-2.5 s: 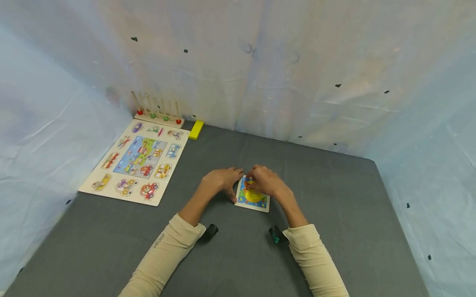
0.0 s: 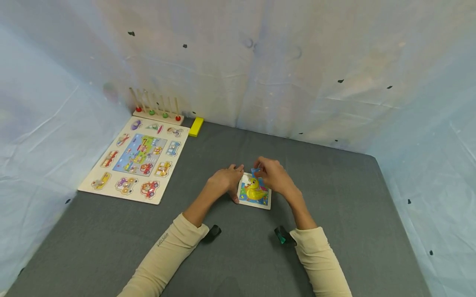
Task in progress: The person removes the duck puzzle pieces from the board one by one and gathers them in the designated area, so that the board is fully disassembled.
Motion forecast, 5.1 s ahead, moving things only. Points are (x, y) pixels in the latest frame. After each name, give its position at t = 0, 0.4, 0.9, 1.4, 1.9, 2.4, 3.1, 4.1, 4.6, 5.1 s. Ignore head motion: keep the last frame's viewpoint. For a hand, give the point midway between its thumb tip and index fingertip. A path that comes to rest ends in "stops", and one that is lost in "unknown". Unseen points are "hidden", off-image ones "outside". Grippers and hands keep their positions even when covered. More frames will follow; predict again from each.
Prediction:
blue corner puzzle piece with orange beak: (255, 172) (284, 169) (295, 176) (292, 179) stops
right hand: (251, 172) (282, 166) (296, 173) (293, 176) (288, 179) (292, 177) (283, 171) (252, 185) stops

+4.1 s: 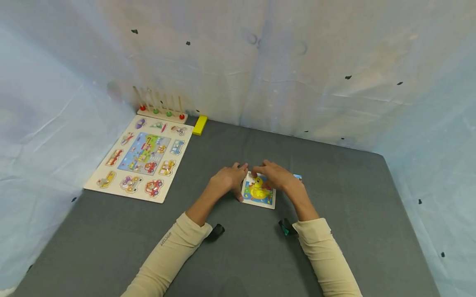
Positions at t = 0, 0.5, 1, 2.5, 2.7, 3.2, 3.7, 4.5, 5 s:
puzzle piece with yellow duck head: (260, 181) (260, 180) (259, 178) (274, 173) (290, 171) (311, 177) (309, 180) stops
right hand: (256, 184) (256, 183) (257, 182) (272, 171) (288, 169) (309, 175) (308, 180) (305, 179) (303, 176)

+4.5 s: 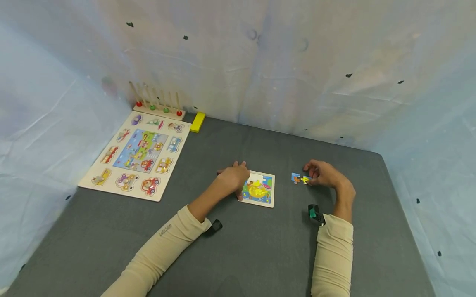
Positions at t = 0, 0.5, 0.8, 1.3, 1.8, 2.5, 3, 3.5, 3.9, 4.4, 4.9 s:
blue and green corner puzzle piece: (268, 181) (268, 181) (268, 181) (268, 181) (268, 180) (269, 179) (269, 178) (275, 173) (305, 171) (322, 180) (320, 181)
right hand: (304, 178) (302, 175) (290, 173) (268, 180) (263, 182) (265, 182) (263, 181) (270, 175) (300, 172) (319, 182) (317, 184)

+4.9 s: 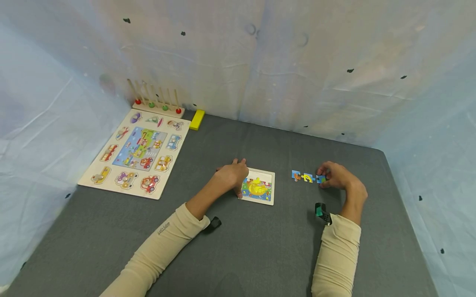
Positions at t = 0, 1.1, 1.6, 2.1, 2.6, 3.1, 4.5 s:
right hand: (317, 181) (316, 180) (309, 171) (286, 167) (248, 183) stops

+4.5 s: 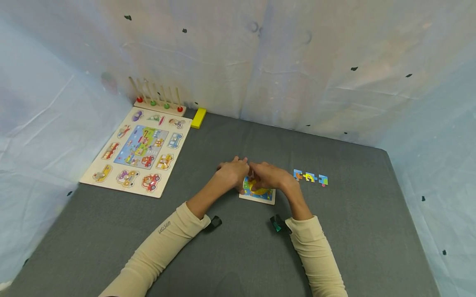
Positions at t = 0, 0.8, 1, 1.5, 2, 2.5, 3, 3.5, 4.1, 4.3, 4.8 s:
blue edge puzzle piece with yellow duck chest: (249, 181) (250, 180) (260, 180) (299, 188) stops
right hand: (247, 185) (248, 181) (259, 177) (299, 185) (301, 190) (299, 192) (299, 192) (283, 181) (257, 183) stops

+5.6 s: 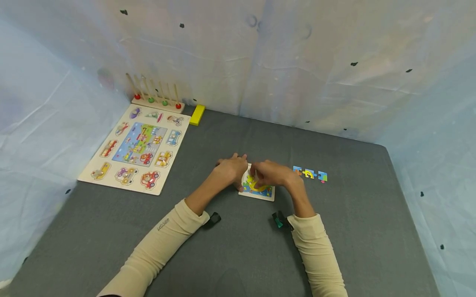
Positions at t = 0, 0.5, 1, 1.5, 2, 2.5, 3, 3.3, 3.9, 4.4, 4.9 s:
yellow duck body puzzle piece: (255, 179) (270, 171) (310, 186) (309, 186) (308, 186) (309, 186) stops
right hand: (249, 183) (270, 172) (309, 184) (311, 184) (311, 191) (312, 191) (295, 183) (283, 183) (268, 183) stops

